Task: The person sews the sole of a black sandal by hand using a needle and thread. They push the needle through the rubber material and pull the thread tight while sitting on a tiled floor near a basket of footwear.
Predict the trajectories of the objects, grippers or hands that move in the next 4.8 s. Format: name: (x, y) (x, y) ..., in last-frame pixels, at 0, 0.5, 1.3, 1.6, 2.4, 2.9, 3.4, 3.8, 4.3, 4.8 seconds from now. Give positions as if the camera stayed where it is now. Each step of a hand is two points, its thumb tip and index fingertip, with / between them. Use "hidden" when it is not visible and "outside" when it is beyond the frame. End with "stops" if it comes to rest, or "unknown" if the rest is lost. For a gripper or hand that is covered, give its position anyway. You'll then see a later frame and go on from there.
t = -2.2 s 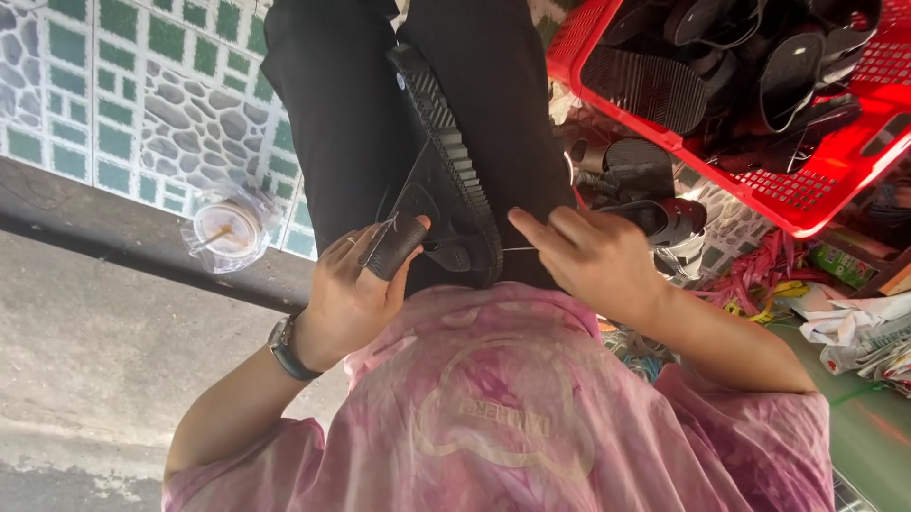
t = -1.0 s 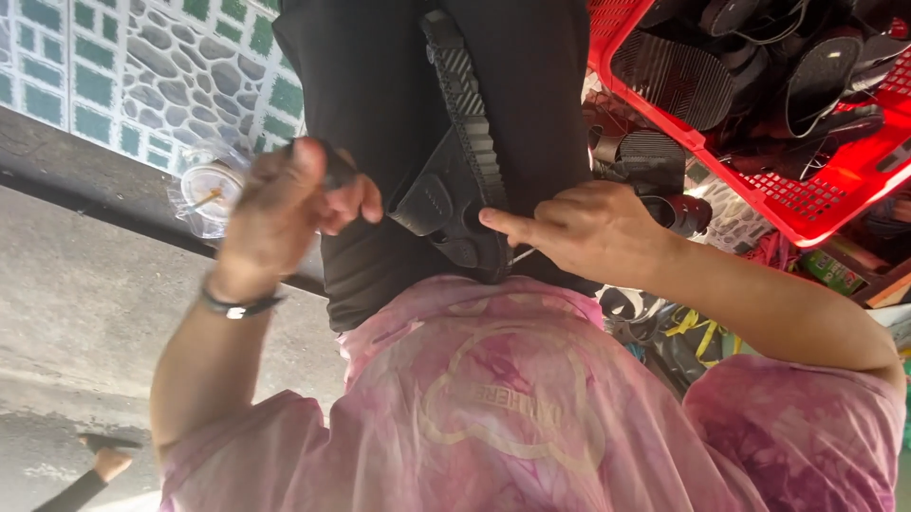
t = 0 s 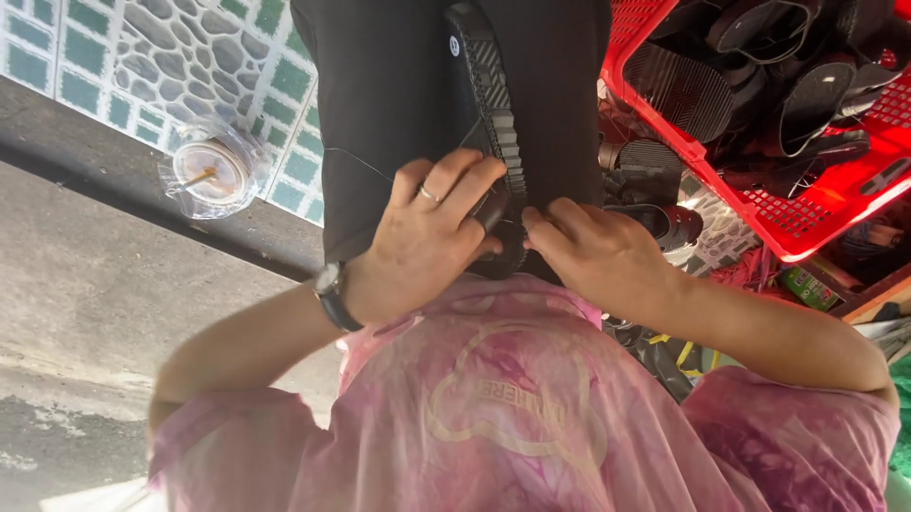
black rubber sandal: (487, 142) (492, 145) (492, 139) (487, 135) (482, 152) (474, 156) (480, 172) (473, 155) (471, 167) (471, 167)
sewing awl needle: (530, 230) (560, 233) hidden hidden (517, 224) (524, 239) (526, 239) (528, 238) (543, 247) (558, 256)
thin dark sewing thread: (359, 161) (366, 165) (359, 163) (366, 170) (399, 200) (396, 198) (548, 220) (403, 186) (348, 214) hidden
left hand: (500, 248)/(471, 226) (513, 257)/(474, 219) (517, 248)/(478, 217) (505, 228)/(483, 222) (486, 239)/(482, 217) (488, 253)/(506, 215) (446, 275)/(467, 195) (445, 264)/(468, 223) (146, 169)/(136, 144) (404, 284)/(399, 298)
right hand: (544, 229)/(533, 219) (589, 235)/(543, 213) (565, 236)/(534, 211) (540, 234)/(538, 228) (530, 236)/(521, 217) (530, 252)/(525, 233) (622, 282)/(559, 249) (542, 241)/(535, 238) outside (545, 224)/(520, 206)

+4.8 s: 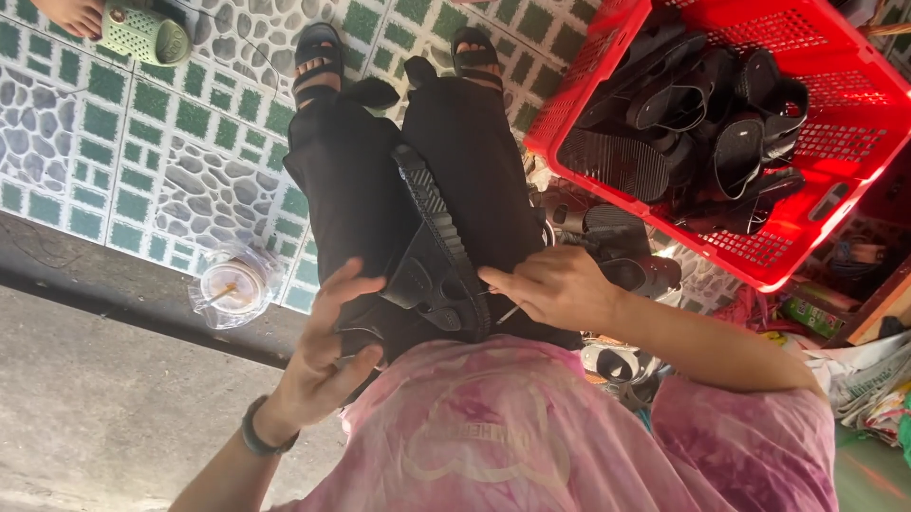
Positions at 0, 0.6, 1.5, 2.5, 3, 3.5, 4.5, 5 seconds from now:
black rubber sandal: (440, 249) (440, 249) (441, 235) (451, 224) (450, 226) (445, 228) (432, 223) (430, 222)
sewing awl needle: (512, 311) (496, 278) hidden hidden (485, 280) (477, 279) (521, 269) (550, 281)
thin dark sewing thread: hidden hidden (351, 293) (384, 264) (388, 274) (377, 279) (378, 270) (409, 253)
left hand: (381, 350)/(381, 364) (403, 219)/(415, 254) (452, 354)/(426, 339) (473, 299)/(433, 280) (461, 298)/(434, 303) (440, 285)/(439, 279) (436, 295)/(428, 302) (424, 278)/(384, 283)
right hand: (498, 287)/(473, 275) (481, 269)/(455, 257) (514, 265)/(473, 272) (514, 277)/(478, 269) (493, 285)/(502, 280) (483, 288)/(478, 264) (495, 303)/(493, 279) (576, 289)/(568, 284)

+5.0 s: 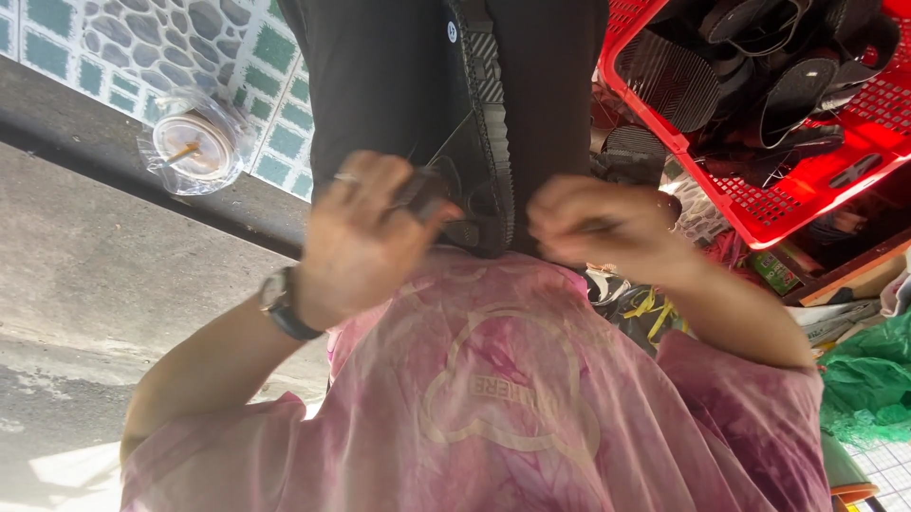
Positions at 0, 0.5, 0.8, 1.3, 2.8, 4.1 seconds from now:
sewing awl needle: (587, 225) (543, 210) (522, 233) (582, 209) (494, 199) hidden
thin dark sewing thread: (434, 164) (399, 192) hidden hidden (369, 184) (532, 205)
left hand: (460, 209)/(408, 204) (402, 203)/(353, 219) (411, 159)/(428, 179) (149, 126)/(145, 151) (469, 211)/(461, 199) (248, 126)/(261, 147)
right hand: (613, 240)/(607, 233) (539, 226)/(535, 171) (522, 188)/(479, 190) (555, 225)/(539, 215) (511, 215)/(504, 194) (870, 139)/(856, 153)

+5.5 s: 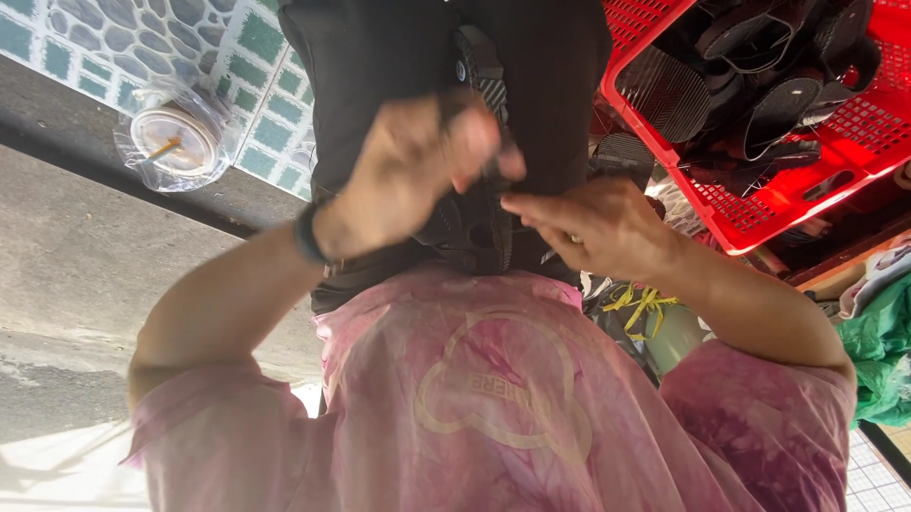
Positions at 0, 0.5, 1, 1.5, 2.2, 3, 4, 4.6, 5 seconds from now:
black rubber sandal: (484, 178) (484, 154) (486, 158) (492, 150) (483, 151) (484, 155) (491, 171) (491, 171) (496, 149)
sewing awl needle: (562, 242) (583, 251) (545, 233) (517, 220) (504, 223) (587, 255) hidden (537, 241) (575, 285)
thin dark sewing thread: hidden (411, 201) (413, 194) (354, 239) (365, 230) (401, 208) hidden hidden (370, 191)
left hand: (482, 130)/(512, 170) (452, 290)/(459, 272) (454, 281)/(427, 255) (502, 247)/(464, 255) (472, 240)/(467, 231) (465, 243)/(457, 250) (159, 132)/(68, 78) (465, 143)/(490, 189) (411, 247)/(401, 265)
right hand: (548, 209)/(513, 197) (533, 280)/(534, 253) (578, 226)/(517, 215) (538, 221)/(521, 211) (523, 231)/(513, 217) (544, 275)/(544, 258) unknown

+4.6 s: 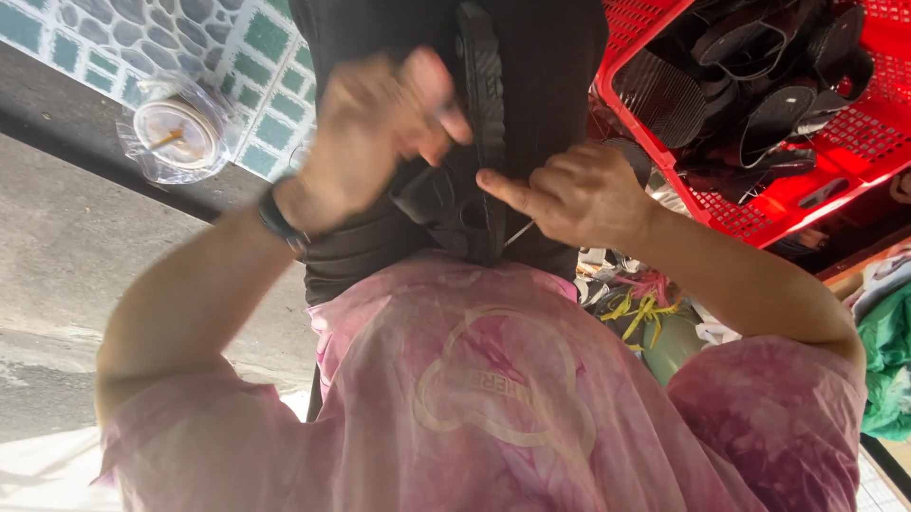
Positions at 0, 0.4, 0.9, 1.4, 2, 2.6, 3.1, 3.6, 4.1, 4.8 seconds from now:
black rubber sandal: (477, 154) (485, 140) (474, 153) (486, 143) (484, 132) (487, 154) (481, 145) (481, 146) (478, 171) (478, 171)
sewing awl needle: (524, 230) (555, 260) (509, 212) (510, 207) (511, 202) (504, 204) (504, 206) (569, 226) (495, 234) (739, 147)
thin dark sewing thread: hidden (359, 170) (388, 203) (338, 166) (351, 192) (409, 207) (361, 181) (365, 173) (458, 238) (385, 164)
left hand: (446, 113)/(473, 167) (400, 232)/(390, 250) (379, 215)/(340, 234) (475, 138)/(460, 172) (494, 210)/(473, 222) (494, 255)/(510, 236) (473, 229)/(464, 192) (497, 217)/(498, 200) (472, 268)/(456, 258) (267, 141)/(308, 67)
right hand: (547, 180)/(480, 179) (559, 223)/(504, 252) (555, 207)/(508, 204) (545, 211)/(510, 192) (520, 223)/(525, 204) (514, 220)/(518, 201) (531, 218)/(503, 200) (553, 250)/(547, 211) (482, 244)/(473, 235) (705, 115)/(716, 95)

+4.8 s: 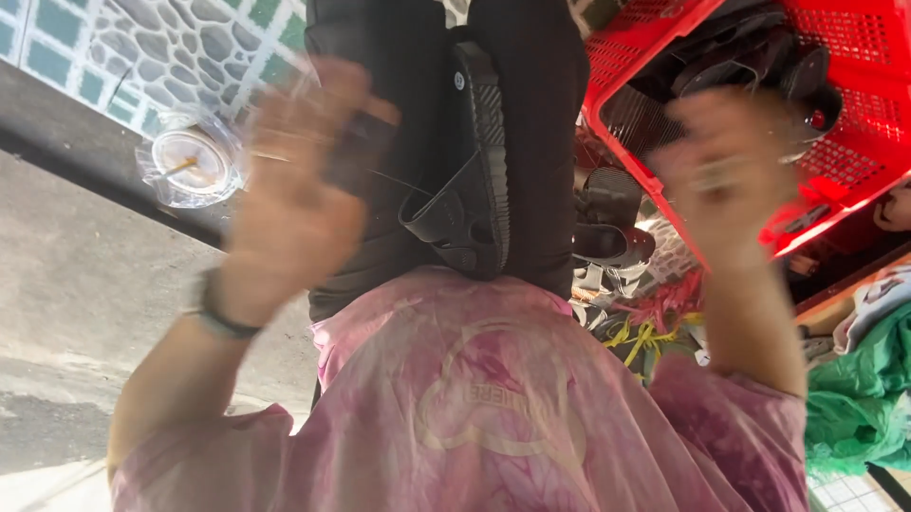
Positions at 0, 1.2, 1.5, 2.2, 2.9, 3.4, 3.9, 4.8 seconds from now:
sewing awl needle: (716, 174) (517, 240) (543, 215) (628, 270) (685, 347) (660, 198) (566, 164) (531, 139)
thin dark sewing thread: (404, 183) hidden hidden hidden hidden (350, 256) hidden hidden
left hand: (301, 162)/(343, 100) (532, 40)/(472, 107) (513, 39)/(457, 105) (546, 305)/(539, 292) (432, 370)/(444, 360) (188, 301)/(179, 306) (435, 154)/(393, 126) (536, 142)/(513, 148)
right hand: (685, 146)/(694, 130) (499, 213)/(491, 185) (503, 213)/(494, 181) (578, 254)/(574, 232) (777, 348)/(798, 333) (664, 211)/(653, 179) (560, 159)/(557, 132) (524, 158)/(531, 120)

